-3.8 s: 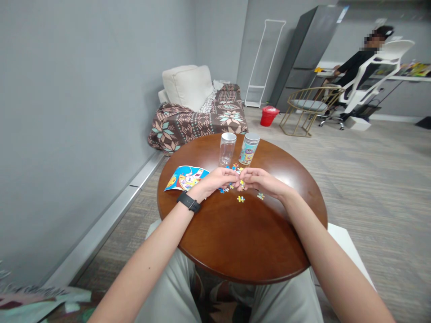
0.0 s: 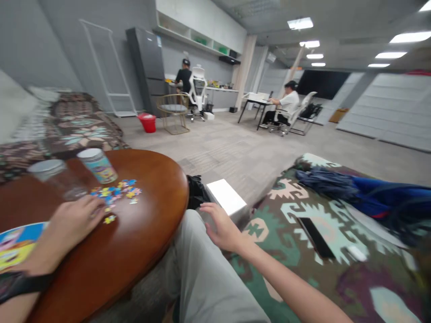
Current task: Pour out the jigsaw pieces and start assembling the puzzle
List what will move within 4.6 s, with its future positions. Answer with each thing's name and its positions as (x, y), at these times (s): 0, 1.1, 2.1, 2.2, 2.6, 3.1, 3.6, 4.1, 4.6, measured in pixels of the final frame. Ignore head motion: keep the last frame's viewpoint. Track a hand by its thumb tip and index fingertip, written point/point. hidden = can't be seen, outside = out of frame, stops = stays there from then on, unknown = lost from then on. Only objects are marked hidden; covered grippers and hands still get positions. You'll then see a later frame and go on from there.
right hand: (210, 226)/(201, 211) (80, 193)/(86, 197) (83, 192)/(90, 190) (84, 192)/(88, 189) (85, 191)/(88, 187) (82, 192)/(97, 190) (84, 198)/(95, 189) (86, 195)/(95, 192) (89, 191)/(92, 189)

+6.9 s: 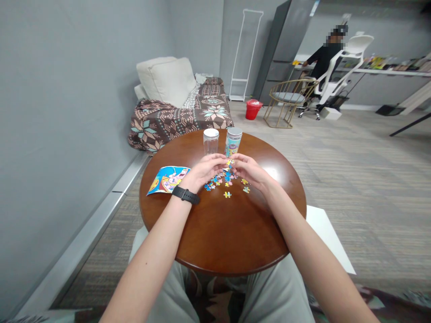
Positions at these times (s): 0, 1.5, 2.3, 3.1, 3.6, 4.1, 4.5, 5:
left hand: (229, 162)/(226, 159) (220, 152)/(214, 156) (214, 149)/(217, 159) (228, 160)/(227, 160) (229, 161)/(227, 159) (230, 159)/(226, 158) (228, 159)/(226, 158) (228, 166)/(233, 164)
right hand: (230, 165)/(231, 161) (213, 190)/(213, 186) (220, 185)/(218, 187) (231, 164)/(231, 163) (229, 163)/(232, 157) (226, 166)/(231, 158) (228, 166)/(231, 160) (233, 168)/(235, 164)

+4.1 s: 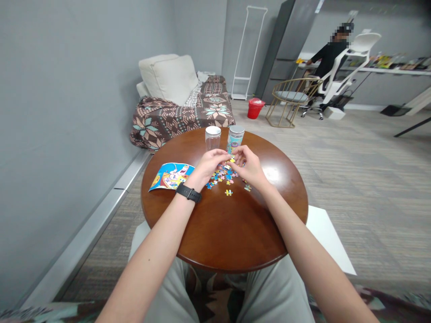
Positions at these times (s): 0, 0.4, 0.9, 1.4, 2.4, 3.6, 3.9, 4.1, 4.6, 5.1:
left hand: (232, 157)/(227, 156) (230, 157)/(228, 155) (230, 163)/(235, 161) (230, 163)/(235, 162) (227, 161)/(225, 159) stops

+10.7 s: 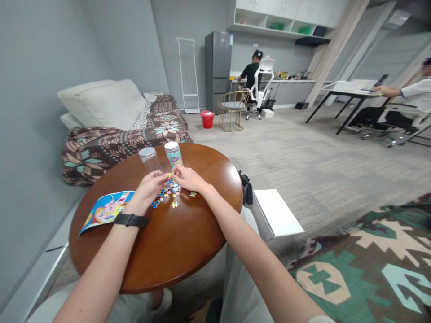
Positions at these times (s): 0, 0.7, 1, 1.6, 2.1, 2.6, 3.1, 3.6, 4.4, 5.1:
yellow patterned jigsaw piece: (170, 175) (172, 175) (175, 184) (182, 197) (181, 198) (180, 195) (185, 202) (183, 202) (190, 206) (190, 206)
left hand: (171, 176)/(163, 175) (167, 181)/(170, 178) (164, 190)/(164, 193) (177, 206)/(161, 203) (175, 208)/(165, 204) (173, 208)/(162, 205) (174, 208)/(165, 204) (175, 207)/(165, 203) (172, 201)/(160, 200) (159, 185)/(162, 187)
right hand: (172, 177)/(173, 176) (173, 180)/(175, 181) (175, 187)/(175, 189) (183, 195)/(178, 198) (183, 195)/(178, 198) (180, 195)/(176, 196) (181, 198)/(182, 201) (181, 199)/(180, 202) (185, 182)/(186, 188) (188, 178)/(181, 178)

